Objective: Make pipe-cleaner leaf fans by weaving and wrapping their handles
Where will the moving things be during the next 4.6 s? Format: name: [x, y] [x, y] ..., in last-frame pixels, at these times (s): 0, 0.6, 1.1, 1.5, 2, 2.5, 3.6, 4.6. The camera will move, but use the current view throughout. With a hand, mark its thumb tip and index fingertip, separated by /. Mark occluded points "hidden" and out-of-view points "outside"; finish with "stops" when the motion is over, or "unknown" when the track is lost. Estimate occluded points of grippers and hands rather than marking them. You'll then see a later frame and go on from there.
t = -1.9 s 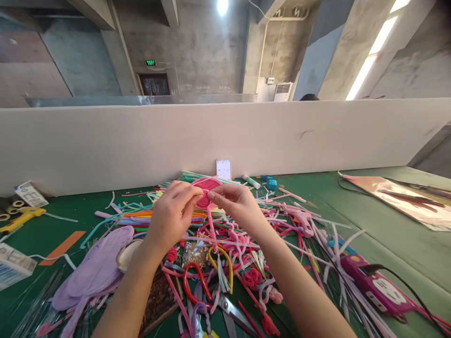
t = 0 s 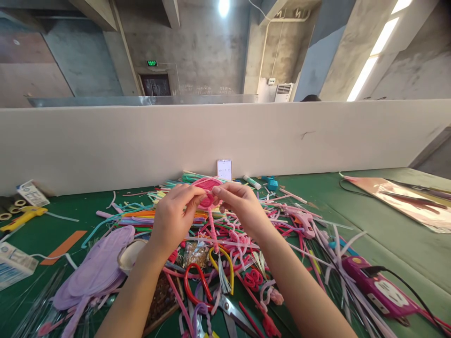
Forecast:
right hand: [211, 190]/[211, 200] [211, 203]/[217, 211] [205, 204]/[211, 209] [213, 204]/[216, 211] [207, 196]/[209, 207] [213, 199]/[216, 211] [211, 187]/[213, 201] [208, 199]/[210, 206]

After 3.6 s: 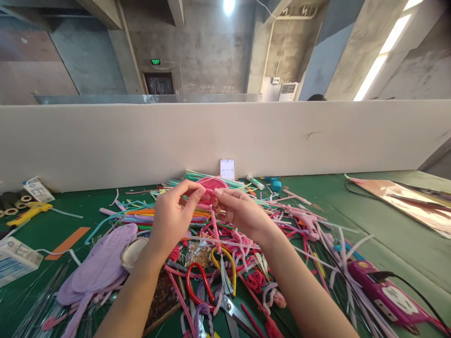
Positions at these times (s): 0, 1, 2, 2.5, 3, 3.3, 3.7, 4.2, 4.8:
right hand: [216, 187]/[217, 201] [212, 199]/[213, 205] [209, 196]/[212, 205] [212, 204]/[216, 208] [208, 197]/[213, 202] [209, 195]/[212, 202] [209, 194]/[210, 201] [208, 197]/[210, 202] [211, 197]/[211, 202]

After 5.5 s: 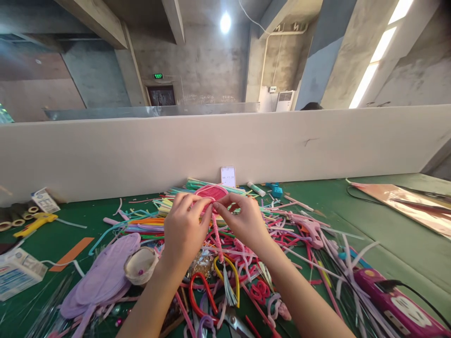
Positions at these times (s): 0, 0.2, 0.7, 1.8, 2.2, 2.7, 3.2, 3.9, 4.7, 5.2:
left hand: [210, 205]/[211, 202] [208, 207]/[210, 205] [207, 206]/[211, 204] [209, 200]/[207, 207] [211, 201]/[209, 204] [208, 201]/[206, 204] [206, 202]/[206, 204] [204, 206]/[205, 212] [211, 205]/[209, 212] [198, 213]/[196, 218]
right hand: [216, 205]/[214, 211] [216, 205]/[213, 211] [215, 207]/[214, 212] [214, 199]/[212, 212] [212, 205]/[215, 217] [212, 202]/[214, 211] [210, 204]/[210, 212] [212, 207]/[209, 211] [215, 205]/[213, 210] [228, 224]/[227, 228]

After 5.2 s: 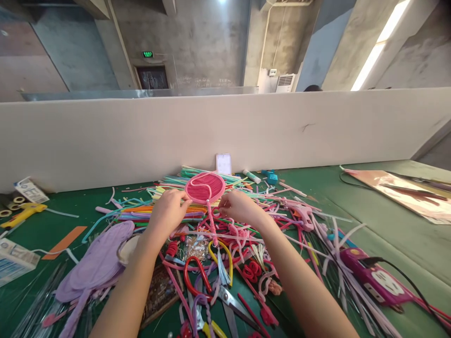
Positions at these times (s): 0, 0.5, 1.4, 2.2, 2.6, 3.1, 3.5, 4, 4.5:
bundle of orange and yellow pipe cleaners: [143, 213] [143, 213] [143, 213] [143, 213] [143, 213] [157, 216] [157, 212] stops
left hand: [191, 200]/[189, 205] [212, 204]/[210, 209] [205, 200]/[204, 202] [198, 215]/[203, 213] [194, 217]/[193, 209] [186, 218]/[187, 212] [182, 212]/[187, 206] [187, 204]/[188, 199] [181, 215]/[181, 196]
right hand: [222, 211]/[220, 214] [213, 211]/[214, 213] [222, 211]/[222, 216] [231, 226]/[225, 222] [230, 223]/[225, 221] [225, 221]/[221, 217] [211, 207]/[209, 202] [204, 205]/[201, 196] [198, 210]/[195, 204]

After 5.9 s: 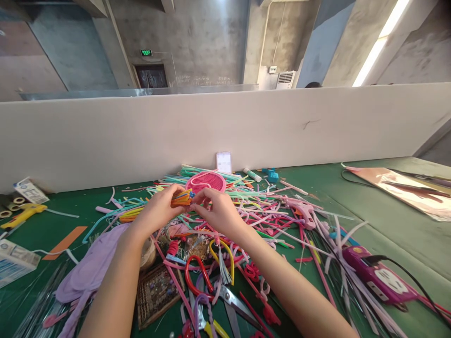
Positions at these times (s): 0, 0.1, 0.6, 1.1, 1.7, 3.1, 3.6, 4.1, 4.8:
bundle of orange and yellow pipe cleaners: [155, 207] [155, 207] [154, 209] [154, 207] [154, 208] [160, 222] stops
right hand: [193, 207]/[194, 205] [195, 207]/[194, 205] [195, 206]/[195, 207] [200, 208]/[199, 211] [198, 206]/[199, 207] [205, 211]/[206, 215] [167, 186]/[170, 182] [171, 186]/[174, 179] [174, 186]/[177, 182]

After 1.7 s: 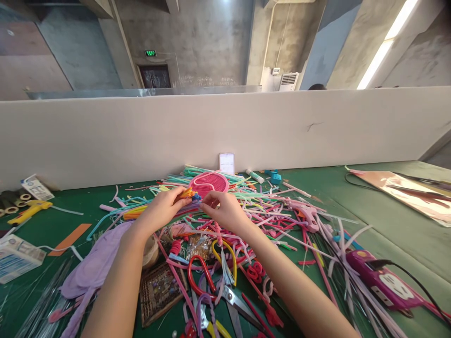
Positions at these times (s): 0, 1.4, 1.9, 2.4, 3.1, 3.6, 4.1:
bundle of orange and yellow pipe cleaners: [158, 207] [164, 221] stops
light pink pipe cleaner: hidden hidden hidden hidden [180, 180] [173, 163] [213, 169]
right hand: [202, 206]/[202, 207] [208, 211]/[210, 215] [170, 186]/[173, 181] [174, 185]/[177, 179] [177, 185]/[180, 181] [164, 155]/[167, 154] [211, 152]/[218, 155]

